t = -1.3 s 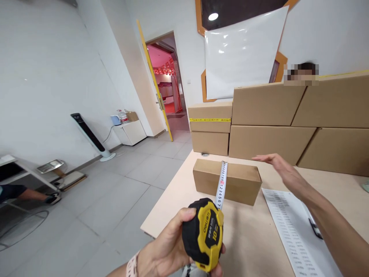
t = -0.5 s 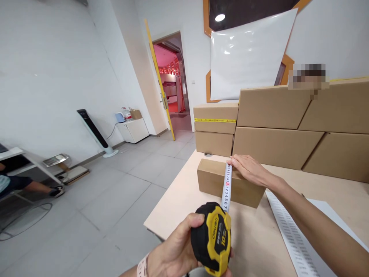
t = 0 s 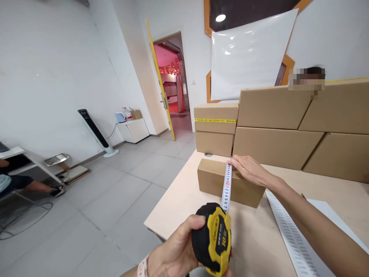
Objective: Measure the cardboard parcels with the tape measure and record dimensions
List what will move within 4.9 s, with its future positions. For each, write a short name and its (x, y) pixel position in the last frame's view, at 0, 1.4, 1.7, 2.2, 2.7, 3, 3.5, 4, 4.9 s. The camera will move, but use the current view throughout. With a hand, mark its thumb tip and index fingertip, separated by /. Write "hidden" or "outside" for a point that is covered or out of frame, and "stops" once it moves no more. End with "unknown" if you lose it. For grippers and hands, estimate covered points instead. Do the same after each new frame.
yellow and black tape measure: (212, 238) (214, 251) (233, 257) (204, 214) (198, 210) stops
black and clear pen: (311, 222) (311, 222) (311, 222) (313, 215) (344, 199) (321, 194) (329, 198) (324, 196) (322, 197)
right hand: (232, 159)/(237, 170) (274, 190)/(264, 180) (257, 255)/(245, 228) (306, 209)/(314, 213) (325, 193)/(324, 193) (319, 184)/(298, 186) (295, 194)/(299, 200) (295, 198)/(305, 208) (294, 200)/(304, 208)

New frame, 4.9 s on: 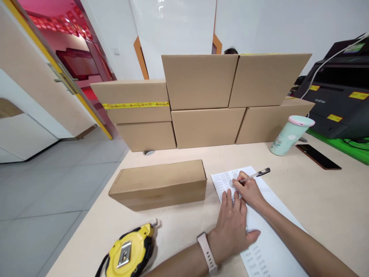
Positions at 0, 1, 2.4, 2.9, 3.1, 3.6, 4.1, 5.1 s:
black and clear pen: (252, 176) (252, 176) (253, 175) (254, 175) (254, 174) (255, 175) (254, 174) (245, 191)
right hand: (233, 180)/(240, 185) (234, 180)/(241, 185) (236, 180)/(242, 184) (236, 180)/(242, 184) (236, 180)/(243, 183) (237, 179)/(244, 184) (237, 180)/(243, 183) (245, 178)/(237, 173)

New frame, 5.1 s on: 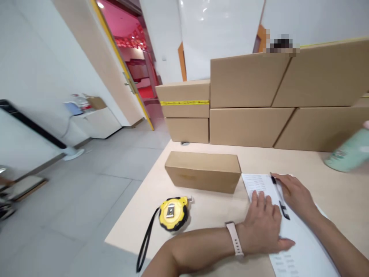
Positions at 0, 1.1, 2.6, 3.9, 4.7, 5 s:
yellow and black tape measure: (174, 214) (106, 214) (139, 204) (138, 211) stops
small cardboard parcel with shipping label: (203, 172) (197, 205) (204, 215) stops
black and clear pen: (280, 197) (273, 203) stops
left hand: (299, 247)/(279, 207) (90, 229)/(118, 209) (133, 196)/(133, 209) (128, 203)/(133, 214) (129, 203)/(133, 214) (128, 205)/(137, 210)
right hand: (282, 184)/(272, 177) (227, 216)/(206, 208) (240, 203)/(238, 198) (241, 208)/(239, 200) stops

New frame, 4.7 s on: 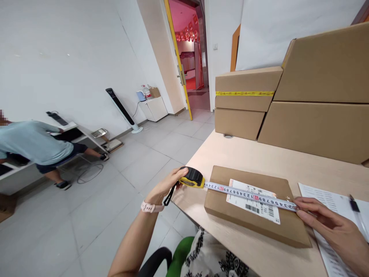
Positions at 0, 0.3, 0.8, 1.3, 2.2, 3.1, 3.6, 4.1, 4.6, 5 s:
yellow and black tape measure: (192, 178) (192, 179) (187, 201) (231, 263) (264, 276) outside outside outside outside (185, 231)
left hand: (190, 169)/(188, 179) (189, 170)/(191, 177) (183, 207)/(195, 188) outside/(246, 245) outside/(266, 239) outside/(258, 225) outside/(260, 225) outside/(262, 226) (244, 259)/(257, 250) (178, 247)/(172, 194)
right hand: (298, 213)/(295, 206) (298, 214)/(295, 207) (301, 211)/(297, 201) (281, 171)/(273, 163) (250, 174)/(245, 175) (251, 174)/(246, 176) (251, 174)/(246, 176) (251, 174)/(246, 176) (264, 168)/(254, 162) (320, 231)/(305, 215)

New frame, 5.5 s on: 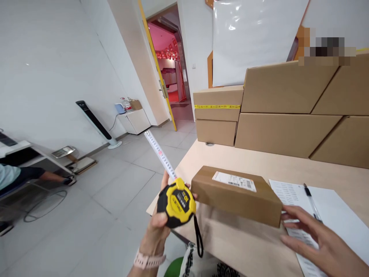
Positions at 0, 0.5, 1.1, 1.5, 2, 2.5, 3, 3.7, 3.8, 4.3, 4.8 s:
yellow and black tape measure: (176, 203) (187, 170) (212, 228) (206, 228) (207, 233) (207, 232) (208, 232) (209, 235) (209, 235) (190, 244) (200, 241)
small cardboard parcel with shipping label: (236, 194) (232, 168) (230, 173) (229, 173) (230, 171) stops
left hand: (168, 215)/(169, 171) (183, 171)/(181, 145) (208, 230)/(222, 187) (201, 228)/(223, 191) (200, 236)/(224, 197) (200, 240)/(225, 195) (199, 241)/(224, 195) (200, 246)/(225, 197) (201, 246)/(225, 197) outside/(204, 197) (193, 267)/(220, 213)
right hand: (280, 233)/(274, 208) (257, 174)/(257, 159) (250, 185)/(254, 167) (252, 185)/(254, 166) (250, 147)/(238, 154) (238, 149)/(229, 156) (237, 148)/(228, 155) (237, 149)/(228, 155) (237, 149)/(228, 155) (257, 154)/(245, 144) (281, 238)/(278, 242)

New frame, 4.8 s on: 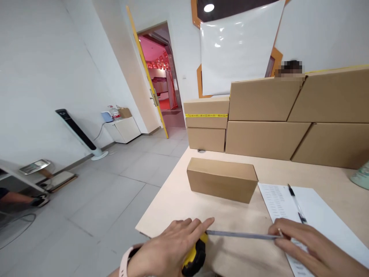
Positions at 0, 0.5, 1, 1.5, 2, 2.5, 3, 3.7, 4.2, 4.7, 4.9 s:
yellow and black tape measure: (195, 254) (208, 235) (195, 209) (189, 207) stops
black and clear pen: (297, 205) (297, 205) (299, 200) (328, 194) (322, 186) (313, 184) stops
left hand: outside/(214, 221) (197, 251)/(220, 211) (188, 221)/(206, 197) (324, 260)/(313, 225) (326, 252)/(301, 215) (327, 252)/(303, 213) stops
right hand: (271, 240)/(269, 245) (262, 211)/(260, 212) (294, 197)/(288, 194) (317, 179)/(302, 185) (286, 186)/(290, 190) (285, 192)/(292, 198) stops

